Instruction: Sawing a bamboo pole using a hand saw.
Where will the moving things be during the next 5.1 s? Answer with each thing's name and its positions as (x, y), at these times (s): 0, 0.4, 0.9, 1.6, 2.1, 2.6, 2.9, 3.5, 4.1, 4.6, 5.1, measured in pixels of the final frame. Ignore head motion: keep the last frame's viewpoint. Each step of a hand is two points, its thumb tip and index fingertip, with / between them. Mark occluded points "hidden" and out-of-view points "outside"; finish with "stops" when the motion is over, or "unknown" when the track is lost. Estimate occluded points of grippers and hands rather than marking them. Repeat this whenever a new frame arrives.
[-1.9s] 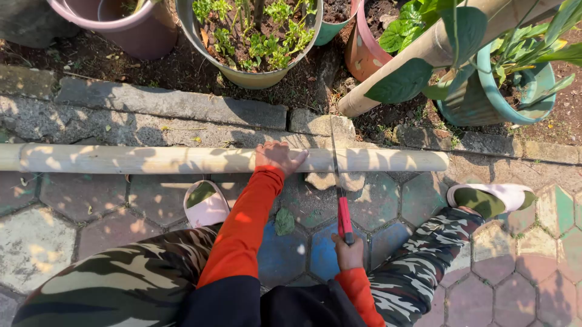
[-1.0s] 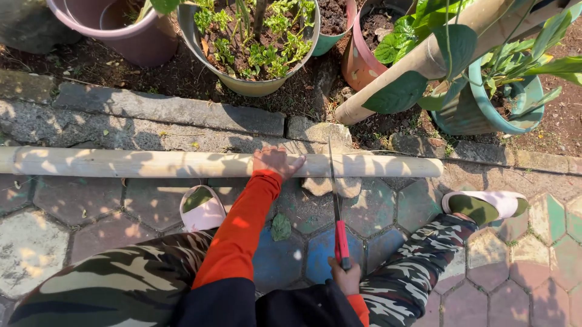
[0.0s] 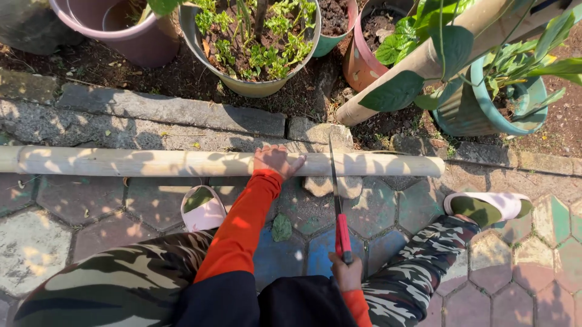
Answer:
long pale bamboo pole: (210, 163) (209, 164) (212, 168) (214, 181) (214, 180) (214, 178) (214, 173) (214, 172) (212, 175) (221, 177) (284, 182)
red-handled hand saw: (338, 207) (335, 183) (341, 205) (333, 187) (332, 184) (332, 180) (334, 215) (334, 211) (365, 215) (384, 224) (403, 237)
left hand: (305, 158)/(280, 155) (305, 158)/(281, 157) (306, 158)/(283, 158) (304, 164)/(295, 186) (302, 163)/(290, 180) (302, 160)/(289, 176) (303, 155)/(293, 169) (304, 155)/(291, 172) (305, 160)/(291, 136) (215, 196)/(213, 169) (337, 208)/(348, 170)
right hand: (331, 258)/(336, 261) (329, 229)/(334, 232) (338, 251)/(343, 257) (323, 228)/(330, 231) (325, 230)/(330, 233) (324, 224)/(330, 228) (323, 268)/(328, 273) (326, 244)/(332, 248) (341, 259)/(345, 266) (354, 261)/(359, 270) (368, 270)/(368, 280)

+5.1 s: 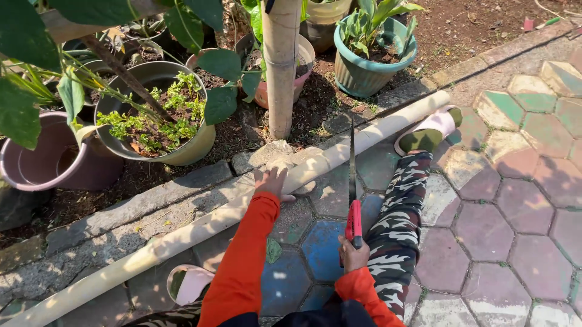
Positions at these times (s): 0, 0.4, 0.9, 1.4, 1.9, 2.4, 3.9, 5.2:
long pale bamboo pole: (238, 209) (226, 215) (220, 217) (228, 213) (217, 219) (214, 220) (225, 209) (222, 208)
red-handled hand saw: (353, 193) (320, 199) (300, 210) (305, 211) (300, 214) (303, 211) (307, 213) (288, 178)
left hand: (294, 203)/(286, 168) (233, 226)/(212, 205) (230, 225)/(210, 208) (233, 224)/(210, 207) (256, 205)/(235, 191) (260, 192)/(242, 194) (262, 178)/(247, 194) (262, 178)/(247, 193)
right hand: (342, 237)/(346, 245) (322, 241)/(327, 246) (312, 247)/(318, 246) (314, 247)/(319, 248) (309, 251)/(318, 254) (313, 251)/(319, 250) (317, 250)/(323, 246) (301, 216)/(306, 214)

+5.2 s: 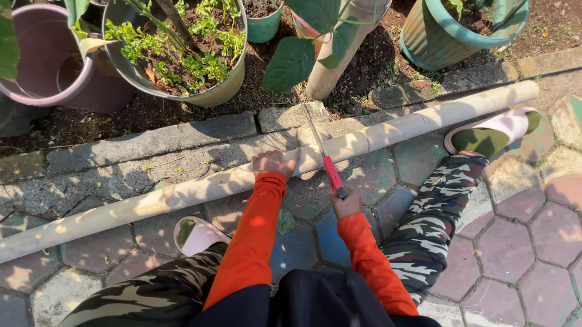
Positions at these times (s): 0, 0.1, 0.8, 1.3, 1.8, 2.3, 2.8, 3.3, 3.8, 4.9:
red-handled hand saw: (326, 155) (330, 174) (328, 163) (324, 153) (324, 152) (325, 161) (343, 189) (342, 199) (340, 196) (332, 173)
right hand: (331, 200)/(337, 199) (335, 216)/(341, 213) (331, 202)/(337, 202) (324, 192)/(331, 187) (328, 194)/(334, 193) (332, 204)/(337, 198) (351, 233)/(357, 234) (347, 240)/(353, 230) (349, 241)/(354, 240) (339, 215)/(345, 210)

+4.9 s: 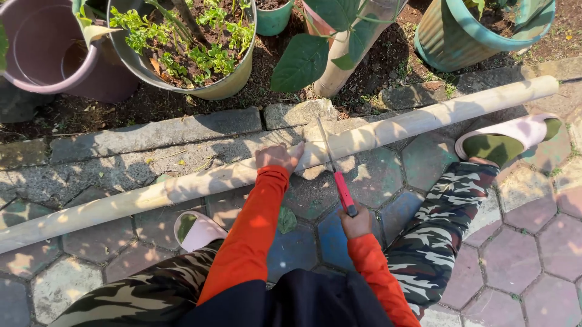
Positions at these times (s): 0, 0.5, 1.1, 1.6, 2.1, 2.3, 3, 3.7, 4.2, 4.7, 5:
long pale bamboo pole: (253, 171) (255, 170) (253, 164) (248, 165) (250, 168) (248, 174) (243, 172) (279, 165) (298, 160) (288, 159) (286, 159)
red-handled hand saw: (335, 170) (330, 145) (332, 149) (334, 164) (337, 177) (337, 182) (343, 177) (389, 162) (321, 187) stops
left hand: (300, 145)/(282, 156) (299, 152)/(293, 147) (295, 153)/(298, 144) (293, 149)/(292, 143) (297, 140)/(279, 155) (295, 149)/(281, 152) (197, 205)/(190, 177) (278, 181)/(273, 155) (287, 181)/(277, 154) (286, 176)/(268, 145) (286, 176)/(268, 147)
right hand: (340, 213)/(346, 208) (335, 190)/(339, 189) (338, 193)/(341, 196) (338, 206)/(341, 202) (342, 220)/(344, 213) (343, 224)/(345, 218) (352, 218)/(354, 210) (387, 206)/(391, 201) (325, 230)/(330, 227) stops

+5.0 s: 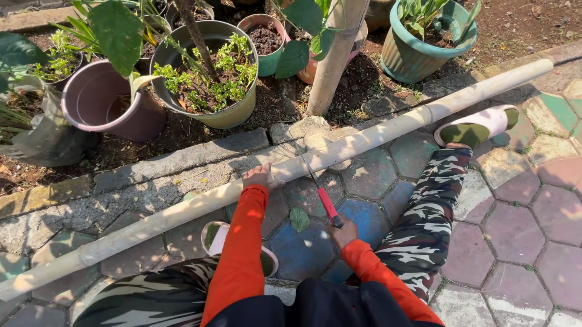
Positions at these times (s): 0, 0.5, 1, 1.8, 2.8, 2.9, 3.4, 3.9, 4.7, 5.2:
long pale bamboo pole: (285, 171) (301, 165) (284, 171) (304, 165) (289, 175) (289, 174) (289, 174) (288, 176) (280, 171) (278, 166)
red-handled hand saw: (318, 186) (315, 190) (313, 192) (311, 199) (317, 201) (317, 201) (314, 196) (309, 181) (316, 191) (309, 178)
left hand: (286, 184)/(268, 163) (285, 175)/(267, 163) (288, 172)/(271, 167) (289, 171)/(267, 169) (288, 169)/(269, 171) (288, 168)/(270, 171) (289, 170)/(271, 171) (289, 170)/(272, 170) (247, 174)/(256, 167) (249, 174)/(261, 165)
right hand: (328, 225)/(333, 224) (326, 229)/(331, 227) (322, 229)/(328, 230) (322, 233)/(327, 232) (323, 235)/(329, 235) (324, 235)/(329, 233) (320, 231)/(326, 229) (316, 219)/(320, 217) (321, 227)/(326, 223) (315, 213)/(321, 214)

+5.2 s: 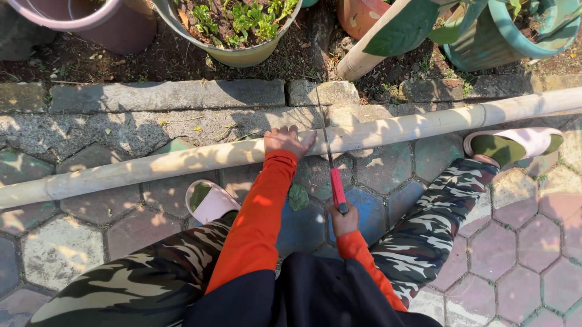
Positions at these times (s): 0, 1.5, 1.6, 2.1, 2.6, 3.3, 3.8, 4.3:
long pale bamboo pole: (303, 144) (303, 154) (302, 161) (304, 151) (343, 144) (430, 135) (425, 130) (411, 135)
red-handled hand saw: (333, 166) (329, 153) (331, 186) (331, 197) (363, 190) (367, 192) (359, 190) (349, 191)
left hand: (269, 143)/(284, 135) (310, 145)/(289, 146) (310, 148)/(291, 141) (308, 142)/(287, 142) (247, 176)/(234, 138) (318, 165)/(303, 139) (311, 162)/(303, 124) (297, 147)/(279, 124)
right hand: (328, 206)/(333, 208) (327, 199)/(332, 203) (330, 228)/(337, 222) (329, 239)/(337, 230) (350, 231)/(354, 231) (352, 231)/(356, 232) (346, 230)/(349, 231) (343, 231)/(347, 233)

